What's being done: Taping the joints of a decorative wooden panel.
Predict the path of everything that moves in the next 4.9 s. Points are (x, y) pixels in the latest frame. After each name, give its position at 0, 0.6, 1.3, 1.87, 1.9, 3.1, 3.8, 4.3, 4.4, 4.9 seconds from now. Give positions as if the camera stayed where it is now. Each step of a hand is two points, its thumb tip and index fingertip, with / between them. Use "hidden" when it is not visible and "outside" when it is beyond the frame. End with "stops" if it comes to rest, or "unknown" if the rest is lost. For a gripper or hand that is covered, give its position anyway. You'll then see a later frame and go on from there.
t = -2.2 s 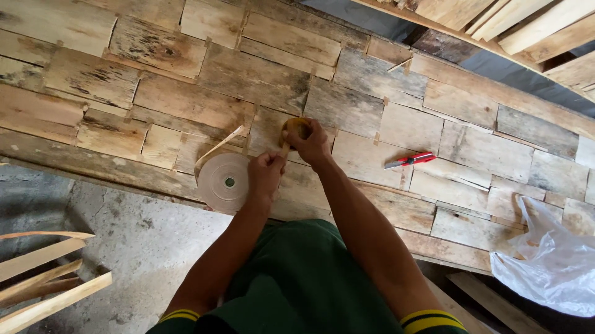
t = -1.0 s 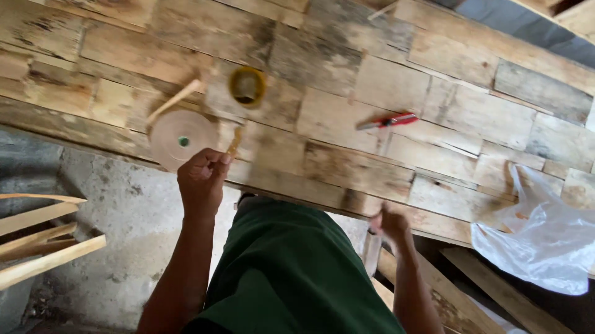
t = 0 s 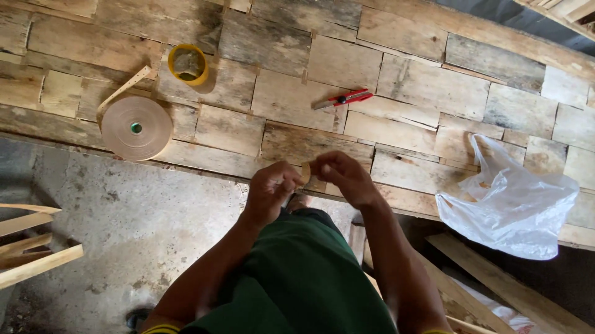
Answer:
short strip of brown paper tape: (305, 173) (339, 171) (363, 177) (360, 146) (354, 147) (333, 134) (327, 135) (333, 137) stops
left hand: (291, 180)/(296, 182) (336, 182)/(325, 183) (362, 188)/(346, 155) (353, 155)/(351, 156) (352, 155)/(350, 156) (330, 144)/(327, 150) (311, 153)/(310, 143) (330, 142)/(318, 155) (332, 138)/(321, 155) (335, 141)/(322, 154)
right hand: (326, 165)/(319, 160) (350, 161)/(351, 152) (376, 169)/(387, 162) (376, 142)/(377, 128) (376, 140)/(377, 126) (336, 132)/(338, 129) (338, 127)/(345, 124) (337, 131)/(348, 123) (337, 134)/(347, 123) (342, 134)/(346, 120)

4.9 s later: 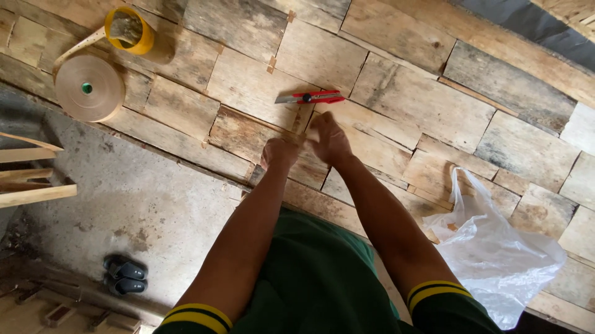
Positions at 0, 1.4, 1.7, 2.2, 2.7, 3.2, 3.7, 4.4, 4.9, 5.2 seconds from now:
short strip of brown paper tape: (301, 138) (298, 138) (298, 140) (266, 152) (124, 227) (230, 213) (230, 217) (234, 224) (235, 219) (227, 223)
red utility knife: (311, 97) (324, 148) (324, 149) (365, 132) (372, 138) (364, 152) stops
left hand: (303, 141)/(288, 151) (296, 147)/(294, 150) (296, 147)/(295, 150) (265, 141)/(263, 138) (129, 224)/(133, 227) (223, 209)/(226, 203) (225, 213)/(226, 207) (224, 233)/(221, 231) (227, 223)/(226, 221) (232, 221)/(230, 217)
right hand: (308, 136)/(315, 120) (329, 154)/(331, 148) (328, 156)/(330, 149) (364, 144)/(370, 137) (369, 150)/(382, 137) (243, 235)/(230, 203) (233, 230)/(234, 211) (258, 207)/(258, 196) (253, 216)/(258, 198) (228, 229)/(231, 210)

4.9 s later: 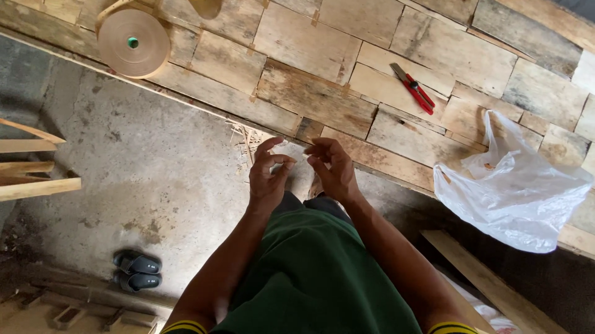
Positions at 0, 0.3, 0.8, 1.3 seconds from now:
short strip of brown paper tape: (297, 161) (295, 161) (314, 163) (323, 142)
left hand: (292, 163)/(292, 160) (294, 163)/(293, 158) (310, 165)/(310, 162) (316, 151)/(315, 157)
right hand: (313, 158)/(315, 141) (300, 163)/(304, 143) (320, 161)/(329, 153) (330, 130)/(340, 121)

